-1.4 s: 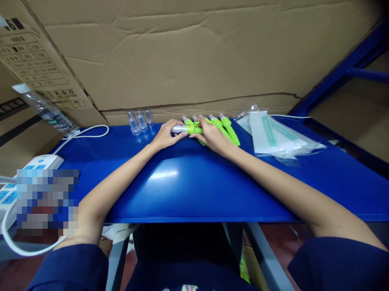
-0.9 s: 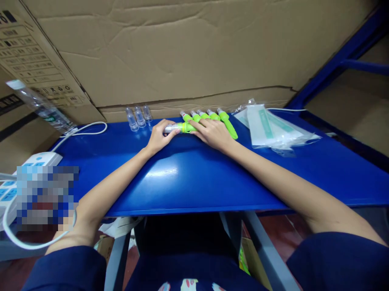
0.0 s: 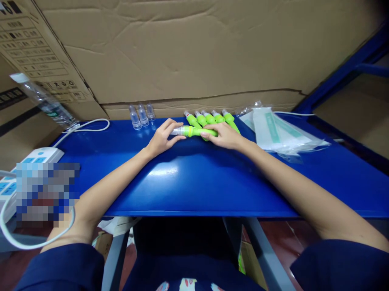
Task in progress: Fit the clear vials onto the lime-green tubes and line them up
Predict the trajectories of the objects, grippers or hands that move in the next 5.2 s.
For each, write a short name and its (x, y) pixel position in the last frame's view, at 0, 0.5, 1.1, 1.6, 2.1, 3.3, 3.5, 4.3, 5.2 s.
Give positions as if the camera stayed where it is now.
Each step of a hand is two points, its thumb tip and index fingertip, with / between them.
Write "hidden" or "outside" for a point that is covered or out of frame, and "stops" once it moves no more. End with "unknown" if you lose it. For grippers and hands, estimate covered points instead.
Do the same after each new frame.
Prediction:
lime-green tube: (198, 132) (191, 125) (193, 124) (193, 124) (180, 133) (155, 135) (155, 136) (155, 134) hidden
lime-green tube: (195, 124) (195, 124) (195, 124) (195, 124) (195, 124) (198, 131) (199, 131) (189, 129) (208, 117)
clear vial: (176, 131) (166, 127) (169, 125) (175, 121) (172, 120) (163, 119) (162, 120) (160, 116) hidden
clear vial: hidden hidden hidden hidden hidden (169, 128) (169, 128) (152, 117) (172, 121)
left hand: (185, 138)/(183, 125) (175, 124)/(172, 128) (177, 129)/(174, 120) (148, 113)/(138, 101) (144, 117)/(140, 108) (167, 117)/(162, 116) (166, 117)/(160, 117) (144, 106)/(145, 109) (178, 123)/(175, 116)
right hand: (198, 133)/(196, 131) (207, 127)/(204, 121) (207, 120)/(207, 131) (198, 129)/(197, 122) (184, 148)/(179, 144) (196, 134)/(193, 131) (197, 134)/(195, 130) (193, 140)/(187, 126) (212, 120)/(214, 105)

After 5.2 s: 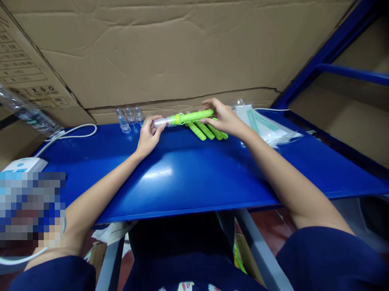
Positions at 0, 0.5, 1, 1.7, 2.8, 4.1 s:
lime-green tube: (191, 117) (188, 121) (186, 121) (183, 122) (182, 123) (171, 133)
left hand: (166, 125)/(162, 118) (162, 123)/(158, 115) (161, 123)/(158, 115) (159, 120)/(156, 115) (155, 118)/(154, 117) (150, 131)/(148, 122)
right hand: (198, 120)/(199, 106) (205, 109)/(207, 130) (202, 111)/(204, 124) (198, 116)/(199, 120) (193, 126)/(196, 124) (183, 141)/(181, 133)

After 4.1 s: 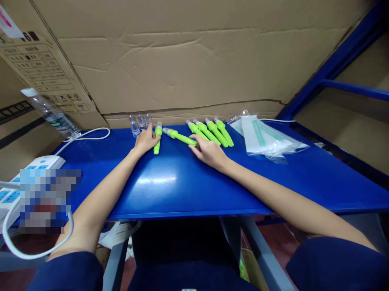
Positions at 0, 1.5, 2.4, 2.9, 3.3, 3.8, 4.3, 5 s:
lime-green tube: (182, 137) (174, 138) stops
lime-green tube: (198, 133) (197, 132) (196, 141) (199, 141) (199, 140) (199, 141) (195, 141) (191, 141)
clear vial: (167, 130) (174, 123) stops
clear vial: hidden hidden (148, 132) (147, 131) (148, 132) (146, 130) (149, 124) (155, 126)
left hand: (160, 136)/(157, 128) (138, 125)/(131, 114) (144, 130)/(137, 120) (151, 134)/(151, 123) (151, 137)/(152, 127) (150, 133)/(149, 126) (152, 128)/(149, 117) (158, 130)/(155, 119)
right hand: (190, 146)/(189, 139) (195, 136)/(195, 132) (193, 147)/(195, 137) (196, 144)/(197, 137) (197, 145)/(198, 137) (194, 145)/(200, 140) (195, 145)/(197, 147) (191, 146)/(194, 147)

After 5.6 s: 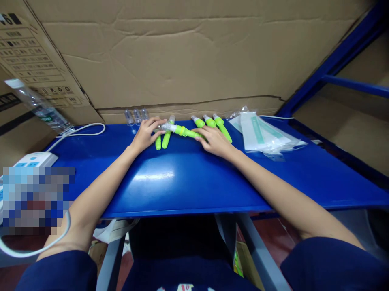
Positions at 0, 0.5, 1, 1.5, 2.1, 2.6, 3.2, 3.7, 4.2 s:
lime-green tube: (188, 133) (190, 132) (185, 137) (181, 131) (185, 134) (186, 133) (185, 138) (186, 138) (193, 120)
clear vial: (164, 126) (169, 131) (165, 134) (165, 135) (164, 135) (165, 136) (166, 138) (167, 137) (170, 117)
left hand: (164, 132)/(166, 122) (170, 136)/(173, 125) (178, 143)/(174, 126) (170, 127)/(164, 128) (175, 140)/(164, 134) (174, 140)/(160, 135) (173, 140)/(162, 136) (176, 139)/(165, 135) (157, 122)/(151, 111)
right hand: (196, 137)/(191, 131) (195, 138)/(194, 126) (195, 132)/(197, 147) (192, 138)/(195, 130) (200, 124)/(201, 140) (195, 135)/(195, 132) (194, 134)/(202, 143) (199, 127)/(201, 145) (208, 119)/(207, 125)

